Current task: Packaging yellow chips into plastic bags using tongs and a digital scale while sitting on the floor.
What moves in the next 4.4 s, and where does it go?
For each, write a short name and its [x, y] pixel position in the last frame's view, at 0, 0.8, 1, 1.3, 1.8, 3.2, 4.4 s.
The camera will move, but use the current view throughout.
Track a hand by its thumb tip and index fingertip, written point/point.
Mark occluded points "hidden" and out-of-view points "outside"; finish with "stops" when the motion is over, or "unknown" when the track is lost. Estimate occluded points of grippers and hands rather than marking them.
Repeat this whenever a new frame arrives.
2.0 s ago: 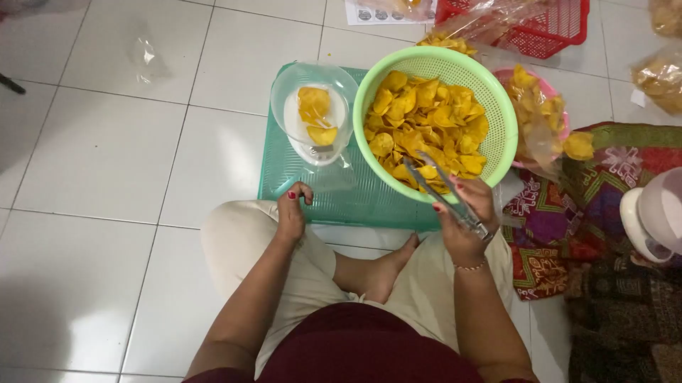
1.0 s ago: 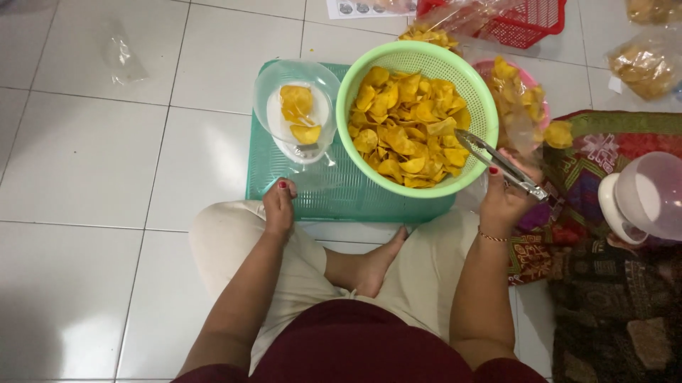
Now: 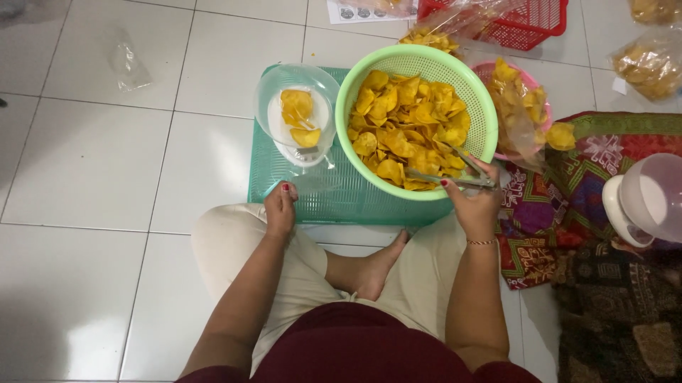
metal tongs: [460, 173] [491, 174] [511, 173] [490, 173] [470, 176] [322, 183] [360, 160]
small clear bag filled with yellow chips: [300, 120] [300, 120] [300, 120] [300, 120] [300, 120] [300, 120] [325, 101]
left hand: [283, 184]/[296, 198] [294, 183]/[298, 197] [293, 184]/[298, 196] [293, 184]/[298, 197] [295, 185]/[298, 197] [315, 191]/[318, 195] [295, 183]/[314, 193]
right hand: [443, 178]/[472, 159] [468, 170]/[507, 151] [490, 167]/[509, 159] [465, 171]/[487, 166] [454, 173]/[464, 164] [310, 186]/[312, 172] [345, 163]/[352, 145]

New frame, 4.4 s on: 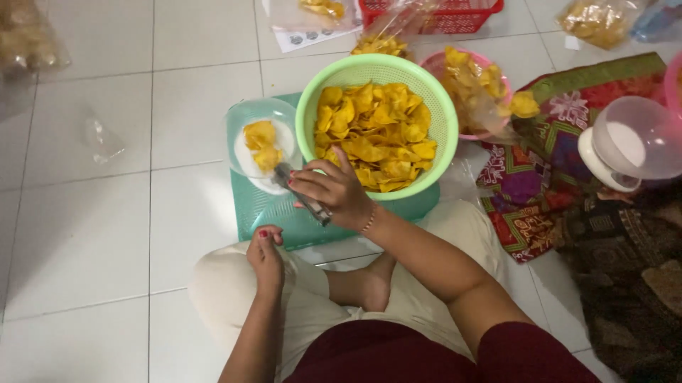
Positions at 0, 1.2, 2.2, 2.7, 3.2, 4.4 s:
metal tongs: [303, 195] [503, 87] [479, 192] [496, 188] [498, 172] [510, 185]
small clear bag filled with yellow chips: [263, 147] [455, 80] [472, 82] stops
left hand: [258, 231]/[281, 234] [327, 217]/[339, 224] [360, 225]/[368, 235] [430, 230]/[432, 231] [472, 189]/[471, 179] [491, 179]/[493, 180]
right hand: [290, 202]/[290, 184] [489, 91]/[501, 80] [467, 193]/[470, 189] [484, 184]/[488, 177] [489, 183]/[488, 180] [505, 176]/[496, 186]

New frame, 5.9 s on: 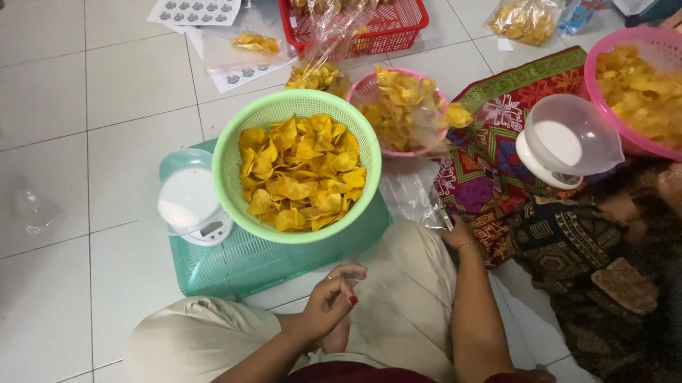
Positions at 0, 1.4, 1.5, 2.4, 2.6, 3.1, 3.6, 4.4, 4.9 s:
metal tongs: [444, 218] [361, 302] [362, 302] [339, 291] [344, 288] [404, 247] [401, 248] [330, 298] [336, 287]
small clear plastic bag: [416, 197] [341, 334] [335, 334] [306, 297] [281, 288] [273, 227] [310, 262] [322, 328] [324, 314]
left hand: [355, 300]/[350, 307] [325, 340]/[315, 344] [298, 329]/[287, 331] [248, 279]/[254, 240] [207, 275]/[215, 240] [218, 242]/[234, 233] [246, 278]/[242, 285] [312, 333]/[306, 334] [302, 321]/[306, 324]
right hand: [439, 232]/[452, 217] [356, 331]/[346, 302] [357, 333]/[360, 320] [326, 309]/[329, 310] [334, 305]/[334, 304] [382, 239]/[385, 235] [375, 242]/[380, 229] [315, 323]/[319, 314] [327, 305]/[327, 305]

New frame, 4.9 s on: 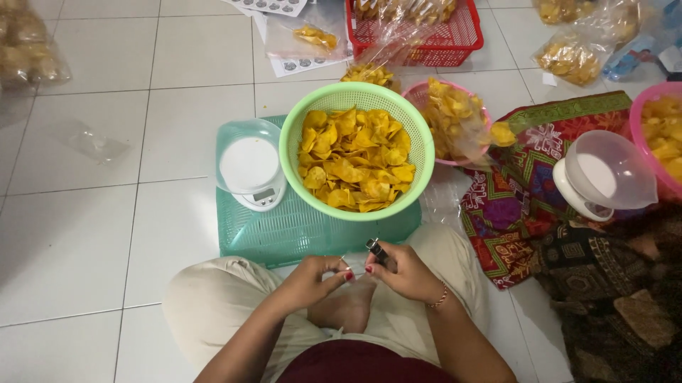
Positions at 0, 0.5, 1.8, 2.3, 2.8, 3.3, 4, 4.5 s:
metal tongs: [379, 253] [372, 260] [388, 254] [367, 265] [364, 262] [358, 270] [359, 283] [360, 283]
small clear plastic bag: [355, 282] [351, 286] [312, 245] [275, 251] [276, 277] [298, 292] [311, 270] [308, 259]
left hand: [345, 278]/[348, 281] [352, 293]/[349, 291] [345, 283]/[341, 245] [316, 277]/[294, 204] [332, 278]/[304, 229] [341, 283]/[321, 239] [316, 262]/[308, 217] [317, 261]/[315, 220]
right hand: [368, 268]/[368, 268] [367, 278]/[364, 273] [369, 258]/[370, 247] [347, 262]/[351, 257] [334, 268]/[354, 261] [338, 263]/[344, 263] [352, 294]/[326, 245] [353, 294]/[326, 246]

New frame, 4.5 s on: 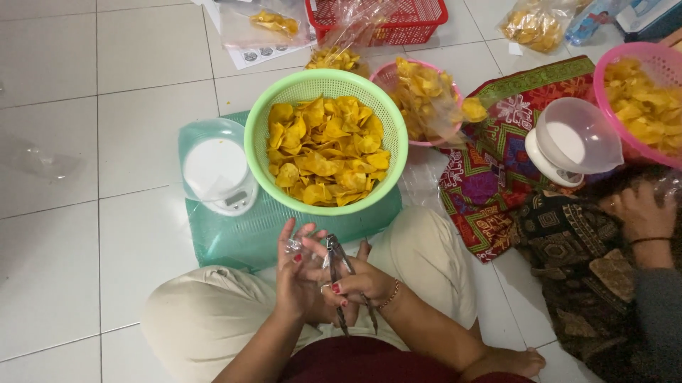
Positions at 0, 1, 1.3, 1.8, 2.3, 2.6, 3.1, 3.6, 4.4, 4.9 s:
metal tongs: [345, 280] [344, 279] [347, 278] [515, 379] [460, 278] [439, 239] [413, 191] [381, 167] [388, 160] [395, 166]
small clear plastic bag: [290, 261] [266, 247] [237, 236] [241, 247] [251, 241] [249, 241] [249, 252] [257, 248] [254, 252] [254, 254]
left hand: [299, 262]/[294, 219] [281, 246]/[284, 223] [242, 233]/[251, 214] [234, 237]/[248, 219] [245, 237]/[258, 217] [243, 237]/[257, 218] [244, 243]/[254, 225] [247, 244]/[256, 226] [246, 244]/[256, 225] [238, 244]/[253, 225]
right hand: [339, 292]/[308, 245] [332, 285]/[307, 250] [335, 290]/[305, 261] [452, 315]/[409, 312] [494, 309]/[477, 324] [532, 342]/[531, 372] [408, 204]/[409, 189] [364, 176]/[385, 140] [372, 180]/[387, 145] [377, 171]/[385, 162]

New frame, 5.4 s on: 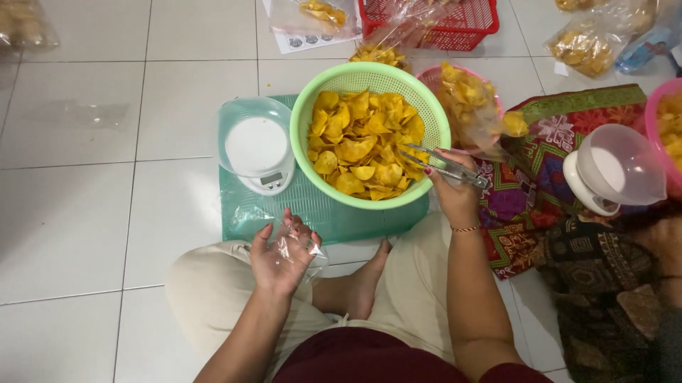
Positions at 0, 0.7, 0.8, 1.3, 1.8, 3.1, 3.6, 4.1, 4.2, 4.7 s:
metal tongs: [445, 167] [425, 146] [428, 148] [458, 162] [465, 169] [398, 236] [402, 227] [423, 232] [424, 233] [438, 247]
small clear plastic bag: [282, 236] [282, 237] [284, 237] [290, 233] [292, 230] [348, 181] [349, 177] [349, 178] [350, 181] [350, 191]
left hand: [268, 224]/[284, 209] [267, 225]/[283, 210] [269, 224]/[285, 209] [276, 221]/[293, 206] [276, 218]/[292, 203] [357, 173]/[379, 170] [355, 176]/[368, 175] [356, 175]/[372, 177] [355, 174]/[375, 176] [317, 152]/[323, 152]
right hand: [426, 168]/[441, 156] [406, 147]/[418, 137] [410, 150]/[424, 139] [436, 162]/[455, 156] [443, 164]/[458, 163] [383, 217]/[383, 218] [381, 220]/[392, 212] [394, 226]/[413, 218] [397, 229]/[414, 221] [412, 252]/[436, 236]

